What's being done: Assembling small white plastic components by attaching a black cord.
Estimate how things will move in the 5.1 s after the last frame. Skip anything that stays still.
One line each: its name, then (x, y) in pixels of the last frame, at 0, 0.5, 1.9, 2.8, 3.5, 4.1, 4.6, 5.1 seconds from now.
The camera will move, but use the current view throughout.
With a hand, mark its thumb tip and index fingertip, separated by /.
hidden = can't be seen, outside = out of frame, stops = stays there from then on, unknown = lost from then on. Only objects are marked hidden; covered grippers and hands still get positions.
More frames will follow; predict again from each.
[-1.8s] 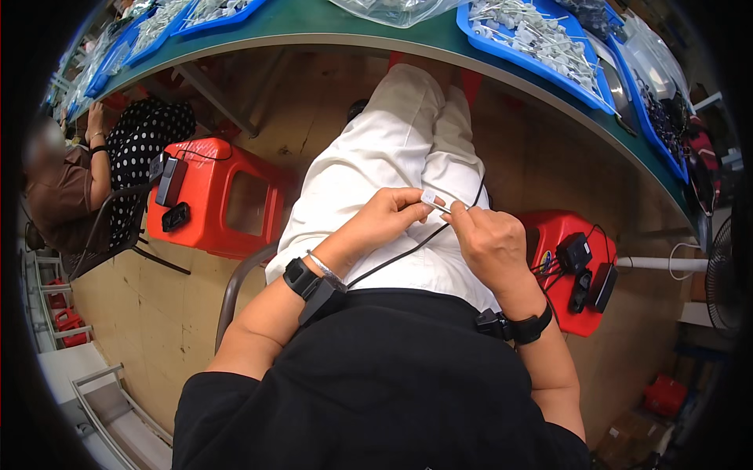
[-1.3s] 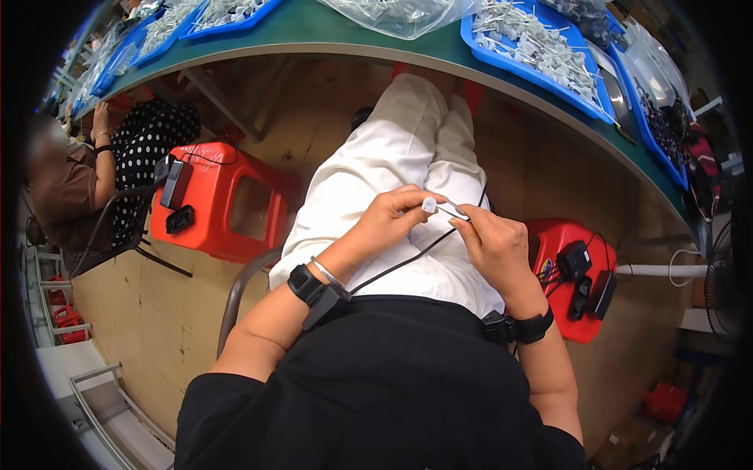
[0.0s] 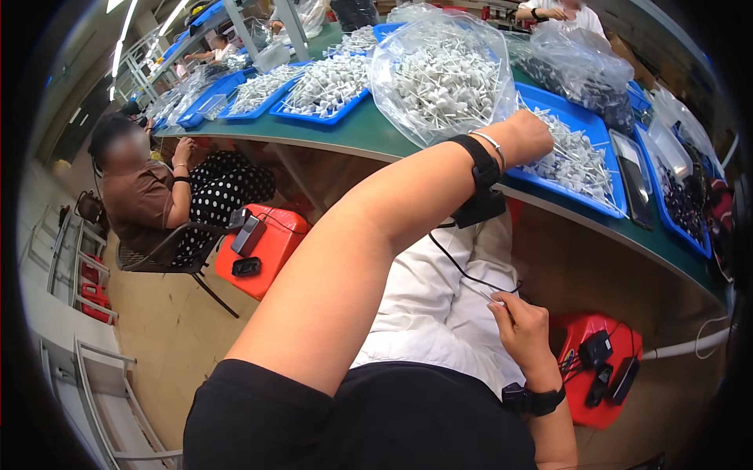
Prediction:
metal tweezers: (493, 301) (509, 283) (481, 307) stops
white plastic component with stem: hidden (493, 240) (468, 295) stops
left hand: (527, 147)/(529, 148) (498, 245)/(501, 242) (467, 298)/(474, 290) (470, 296)/(477, 292) (468, 301)/(477, 297) (470, 303)/(478, 302) (471, 304)/(477, 304) (471, 298)/(475, 297)
right hand: (491, 306)/(497, 300) (508, 292)/(506, 288) (482, 315)/(485, 307) (483, 316)/(477, 320) (479, 319)/(475, 325) (481, 314)/(469, 330) stops

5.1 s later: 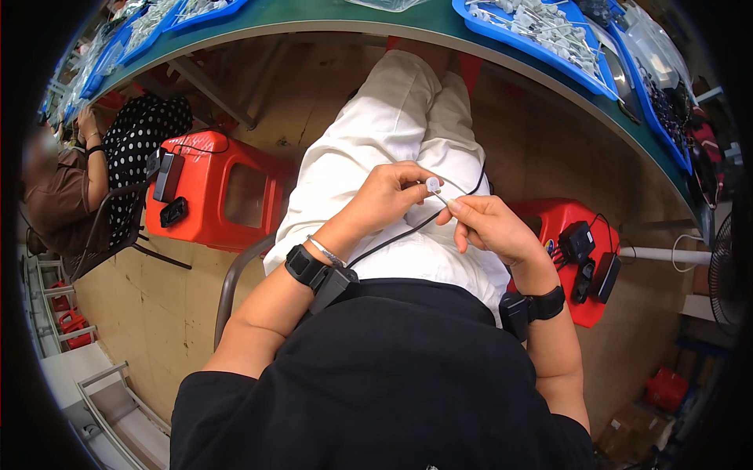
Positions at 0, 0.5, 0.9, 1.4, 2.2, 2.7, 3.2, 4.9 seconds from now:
right hand: (450, 202)/(439, 223) (449, 198)/(436, 217) (451, 199)/(438, 222) (451, 204)/(440, 226) (448, 206)/(443, 223) (447, 201)/(452, 199) (445, 207)/(454, 203) (447, 203)/(455, 188)

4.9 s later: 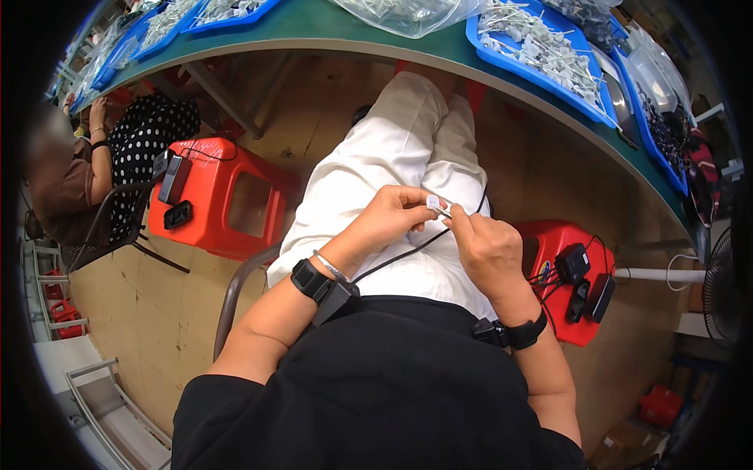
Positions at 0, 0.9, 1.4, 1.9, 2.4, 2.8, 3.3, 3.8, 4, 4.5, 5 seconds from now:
right hand: (449, 224)/(458, 209) (453, 223)/(461, 213) (449, 224)/(460, 231) (450, 226)/(462, 238) (452, 227)/(450, 243) (452, 226)/(448, 249) (453, 224)/(444, 249) (451, 227)/(446, 252) (451, 227)/(447, 251) (452, 230)/(458, 232) (452, 224)/(455, 225)

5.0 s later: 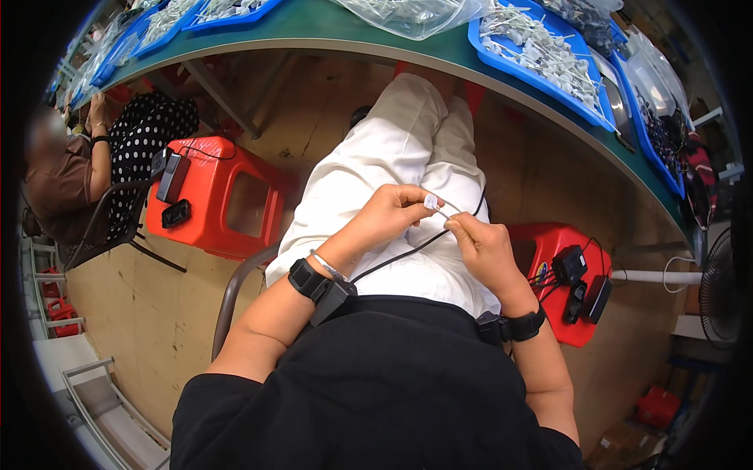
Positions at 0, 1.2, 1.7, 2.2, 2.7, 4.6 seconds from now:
metal tweezers: (448, 219) (451, 219) (449, 218) (449, 220) (445, 219) (462, 207)
right hand: (451, 225)/(454, 226) (449, 228)/(464, 226) (454, 227)/(464, 218) (452, 230)/(458, 217) (449, 229)/(457, 221) (456, 217)/(463, 205)

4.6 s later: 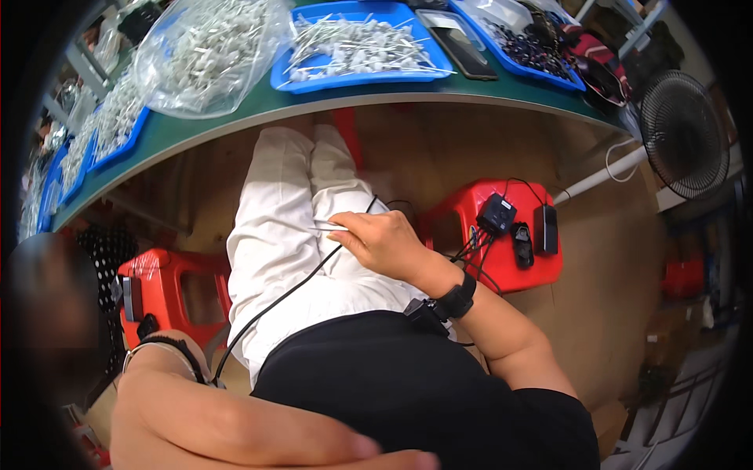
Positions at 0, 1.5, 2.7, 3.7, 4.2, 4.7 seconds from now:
metal tweezers: (333, 227) hidden outside (518, 458) hidden hidden

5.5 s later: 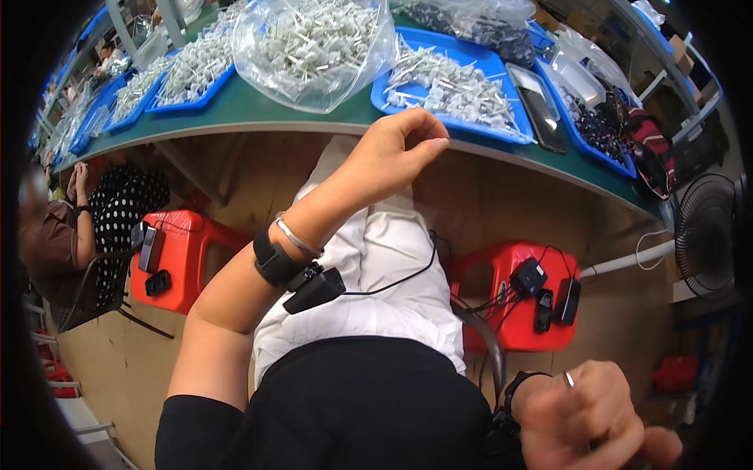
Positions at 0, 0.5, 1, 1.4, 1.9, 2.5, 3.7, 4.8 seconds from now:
metal tweezers: (569, 382) (450, 235) (429, 246) (430, 246) (432, 241) (412, 237) (412, 256) (399, 263)
white plastic component with stem: hidden hidden hidden hidden (406, 75) (377, 243) (393, 272) (383, 258)
left hand: (444, 144)/(442, 143) (425, 95)/(427, 88) (396, 107)/(391, 102) (389, 100)/(390, 99) (403, 80)/(393, 81) (378, 253)/(385, 247) (390, 275)/(390, 270) (380, 262)/(390, 253)

